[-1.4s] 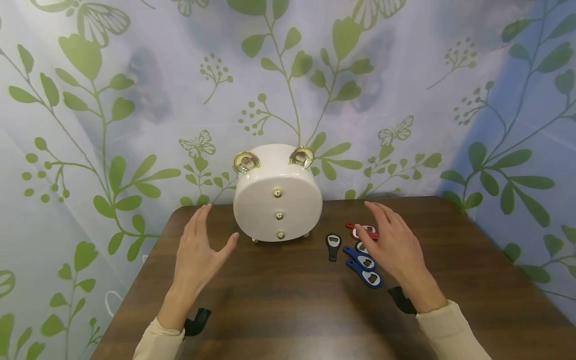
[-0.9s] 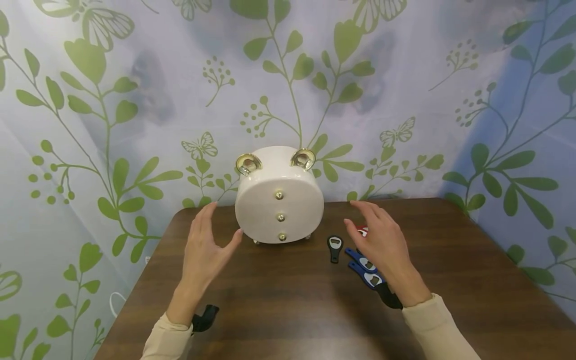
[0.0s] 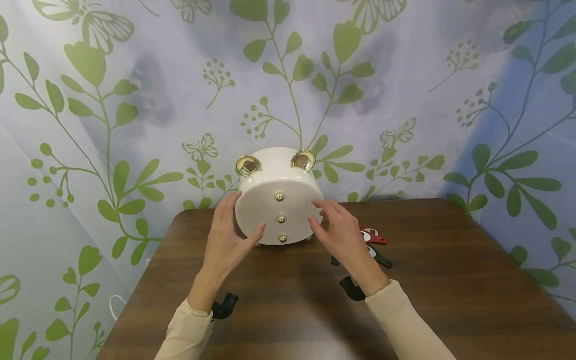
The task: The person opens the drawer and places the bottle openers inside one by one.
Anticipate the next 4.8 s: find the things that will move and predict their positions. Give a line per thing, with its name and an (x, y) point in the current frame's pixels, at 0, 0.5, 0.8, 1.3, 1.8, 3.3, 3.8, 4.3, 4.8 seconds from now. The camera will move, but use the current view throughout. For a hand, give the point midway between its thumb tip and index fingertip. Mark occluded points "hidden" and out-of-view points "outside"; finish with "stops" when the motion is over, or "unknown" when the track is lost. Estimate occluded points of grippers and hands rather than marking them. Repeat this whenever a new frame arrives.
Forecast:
left hand: (256, 209) (260, 201) (261, 200) (261, 195) stops
right hand: (315, 212) (300, 213) (296, 210) (290, 203) (285, 201) (280, 199) (279, 203) (282, 207) (282, 211)

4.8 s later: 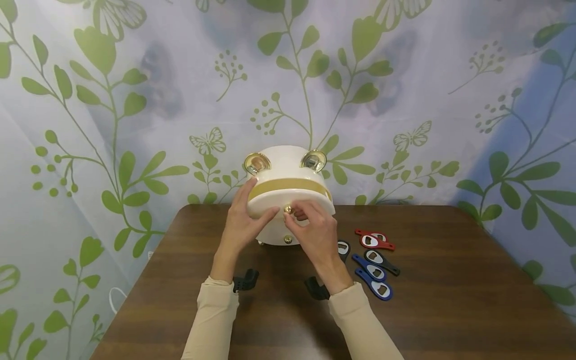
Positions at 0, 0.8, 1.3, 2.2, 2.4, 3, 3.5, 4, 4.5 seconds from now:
right hand: (291, 212) (295, 221) (295, 225) (299, 224) (308, 218) (349, 201) (370, 198) (378, 206) (374, 220)

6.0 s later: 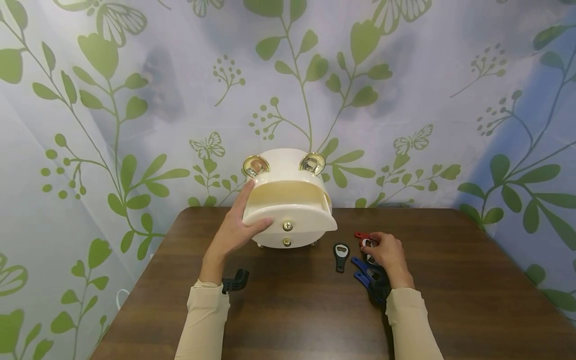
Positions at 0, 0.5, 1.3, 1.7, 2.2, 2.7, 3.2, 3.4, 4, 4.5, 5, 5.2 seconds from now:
red bottle opener: (369, 243) (367, 233) (369, 211) (363, 206) (348, 205) (333, 203) (323, 201) (321, 200) (310, 197) (304, 197) (302, 197) hidden
right hand: (372, 244) (368, 231) (369, 209) (363, 204) (349, 201) (336, 201) (328, 199) (326, 199) (316, 196) (308, 196) stops

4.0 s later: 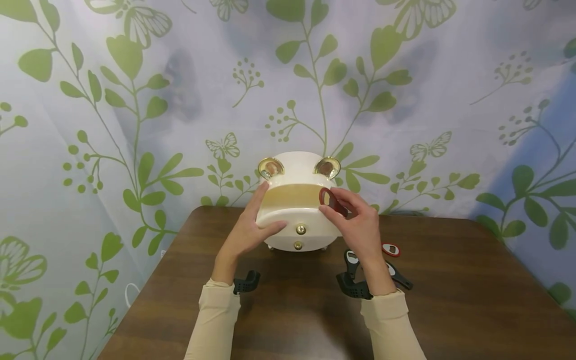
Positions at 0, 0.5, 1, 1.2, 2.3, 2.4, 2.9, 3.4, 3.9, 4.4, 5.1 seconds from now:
right hand: (331, 200) (324, 199) (322, 200) (323, 200) (346, 196) (349, 197) (367, 197) (386, 200) (390, 209) (394, 222) (392, 235)

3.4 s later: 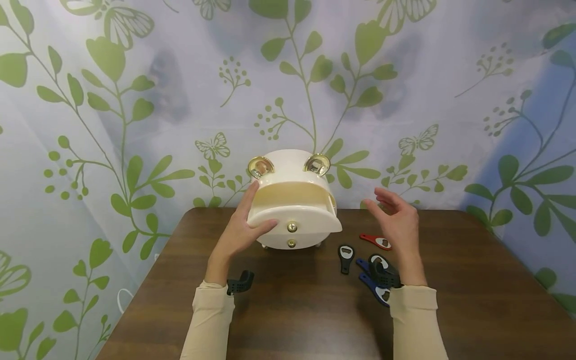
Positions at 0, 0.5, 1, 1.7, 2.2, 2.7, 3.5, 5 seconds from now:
red bottle opener: (377, 241) (377, 241) (377, 241) (377, 241) (377, 241) (373, 238) (377, 234) (382, 220)
right hand: (375, 195) (380, 204) (384, 216) (383, 229) (383, 237) (383, 239) (386, 241) (385, 223)

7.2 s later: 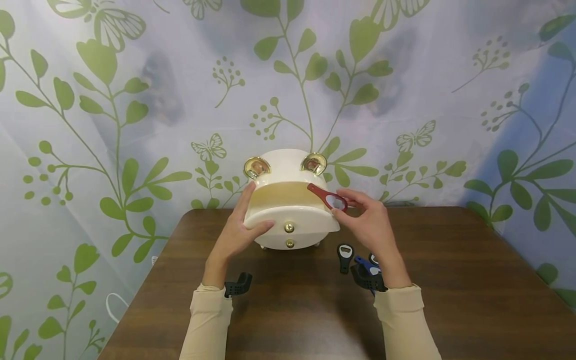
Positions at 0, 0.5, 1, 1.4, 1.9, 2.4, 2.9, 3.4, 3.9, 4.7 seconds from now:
right hand: (340, 202) (334, 201) (332, 202) (332, 202) (331, 201) (306, 217) (293, 228) (294, 232) (294, 231) (292, 226)

